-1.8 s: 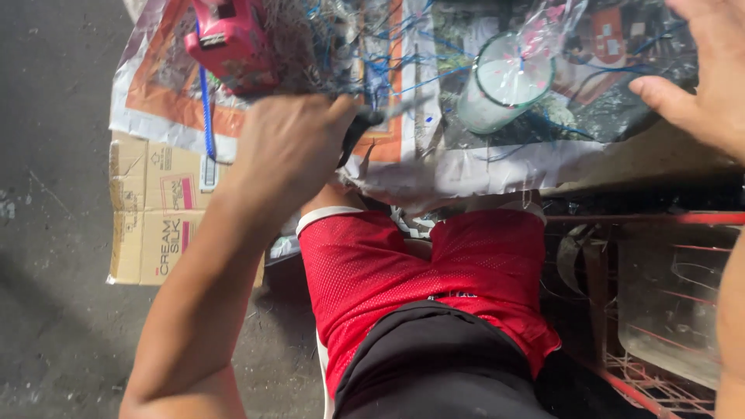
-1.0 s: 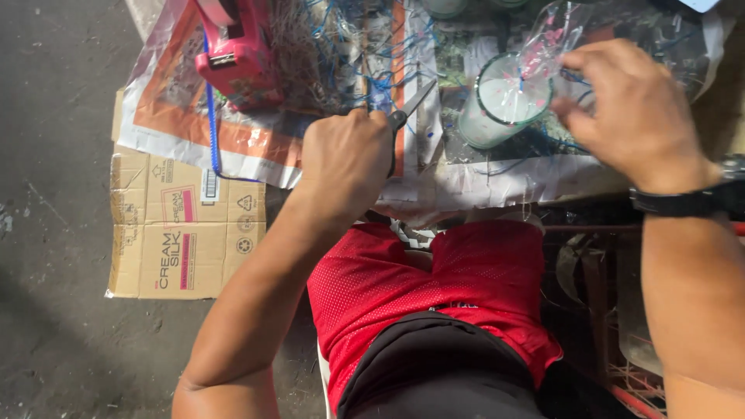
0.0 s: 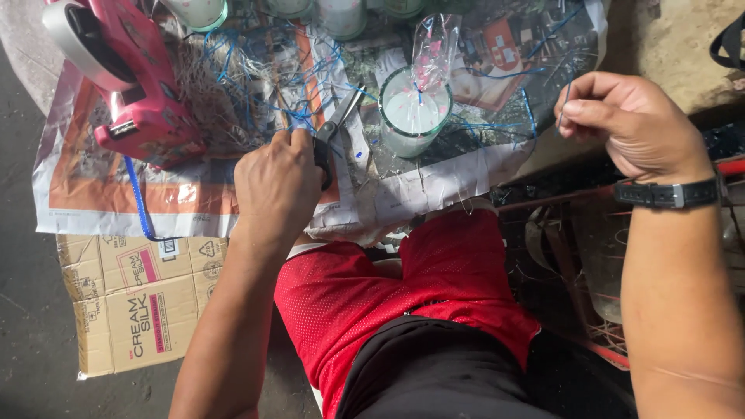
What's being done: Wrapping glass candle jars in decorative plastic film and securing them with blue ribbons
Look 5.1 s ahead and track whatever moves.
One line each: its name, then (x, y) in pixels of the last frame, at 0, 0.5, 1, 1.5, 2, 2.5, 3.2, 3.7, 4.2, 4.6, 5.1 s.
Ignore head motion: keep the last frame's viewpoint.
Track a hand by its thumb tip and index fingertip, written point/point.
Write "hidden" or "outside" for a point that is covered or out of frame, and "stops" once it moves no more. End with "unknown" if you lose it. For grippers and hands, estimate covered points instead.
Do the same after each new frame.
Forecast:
black-handled scissors: (327, 133) (326, 135) (332, 135) (310, 171) stops
long blue ribbon: (138, 198) (138, 198) (138, 198) (138, 198) (3, 307) (320, 287) (322, 284) (254, 270) (314, 189) (398, 213) (448, 26)
left hand: (305, 171)/(299, 158) (304, 150)/(305, 153) (316, 146)/(319, 135) (116, 256)/(102, 249) (15, 349)/(62, 323) (164, 316)/(193, 301) (190, 257)/(163, 209) outside/(21, 162) unknown
right hand: (564, 111)/(563, 107) (484, 100)/(486, 102) (589, 187)/(603, 150) (445, 278)/(434, 272) (327, 320)/(305, 288) (440, 269)/(428, 273) (424, 354)/(401, 345) (457, 354)/(440, 342) (496, 288)/(486, 277) (457, 288)/(445, 270) (521, 7)/(528, 19)

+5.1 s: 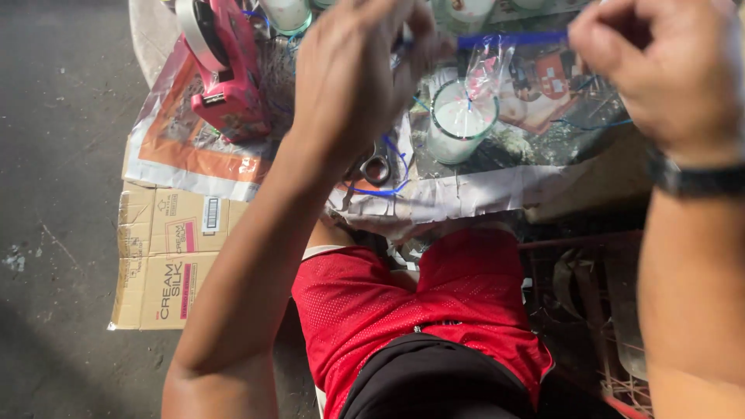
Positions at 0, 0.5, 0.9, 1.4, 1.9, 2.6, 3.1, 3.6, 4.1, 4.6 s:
long blue ribbon: (501, 41) (463, 65) (462, 91) (465, 93) (481, 112) (460, 98) (478, 91) (478, 94) (466, 106) (465, 103)
glass candle jar wrapped in clear film: (460, 120) (460, 120) (460, 120) (460, 120) (460, 120) (469, 133) (476, 129) (475, 129) (462, 120) (463, 112)
left hand: (444, 43)/(417, 38) (442, 67)/(439, 64) (437, 85)/(430, 85) (456, 112)/(457, 86) (480, 115)/(467, 115) (473, 98)/(470, 92) (479, 84)/(466, 87) (471, 84)/(471, 93) (447, 125)/(435, 126) (451, 127)/(441, 126)
right hand: (569, 31)/(574, 42) (496, 61)/(494, 61) (509, 94)/(510, 97) (513, 88)/(509, 72) (489, 111)/(494, 112) (471, 100)/(466, 88) (483, 83)/(482, 81) (478, 90)/(486, 82) (478, 86)/(484, 87) (474, 113)/(478, 75)

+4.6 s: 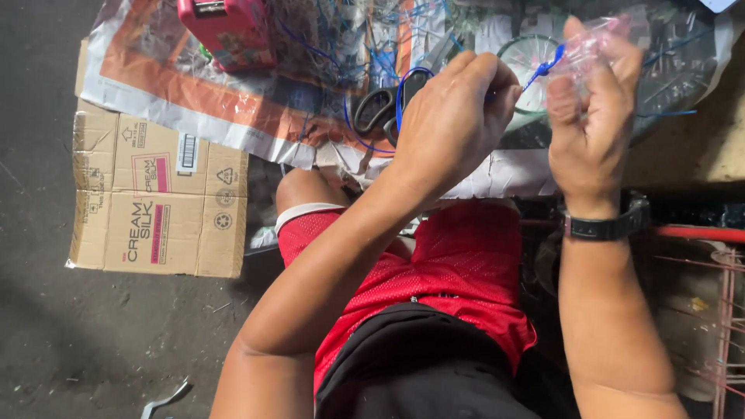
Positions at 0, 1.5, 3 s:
black-handled scissors: (396, 99) (396, 99) (386, 50)
long blue ribbon: (540, 71) (534, 99) (462, 113)
glass candle jar wrapped in clear film: (530, 81) (485, 87) (553, 44)
left hand: (515, 99)/(501, 96) (534, 177)/(515, 169) (376, 99)/(393, 62)
right hand: (560, 88)/(562, 36) (548, 28)/(535, 31) (555, 21)/(534, 26)

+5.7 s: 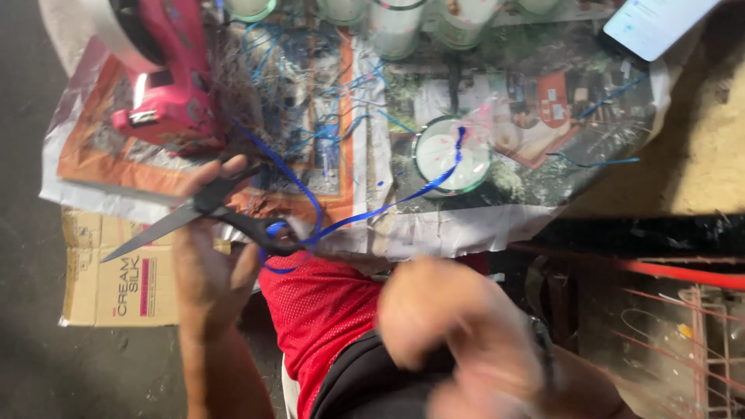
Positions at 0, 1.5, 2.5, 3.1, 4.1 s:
black-handled scissors: (207, 204) (367, 212) (469, 311) (342, 288) (455, 226)
long blue ribbon: (372, 213) (323, 258) (340, 247) (403, 228) (479, 166)
left hand: (264, 232)/(220, 169) (226, 262)/(225, 260) (418, 313)/(424, 281) (359, 329)/(341, 280) (455, 288)/(458, 225)
right hand: (426, 367)/(420, 326) (345, 222)/(356, 190) (476, 334)/(498, 261) (437, 188)/(454, 183) (509, 186)/(506, 180)

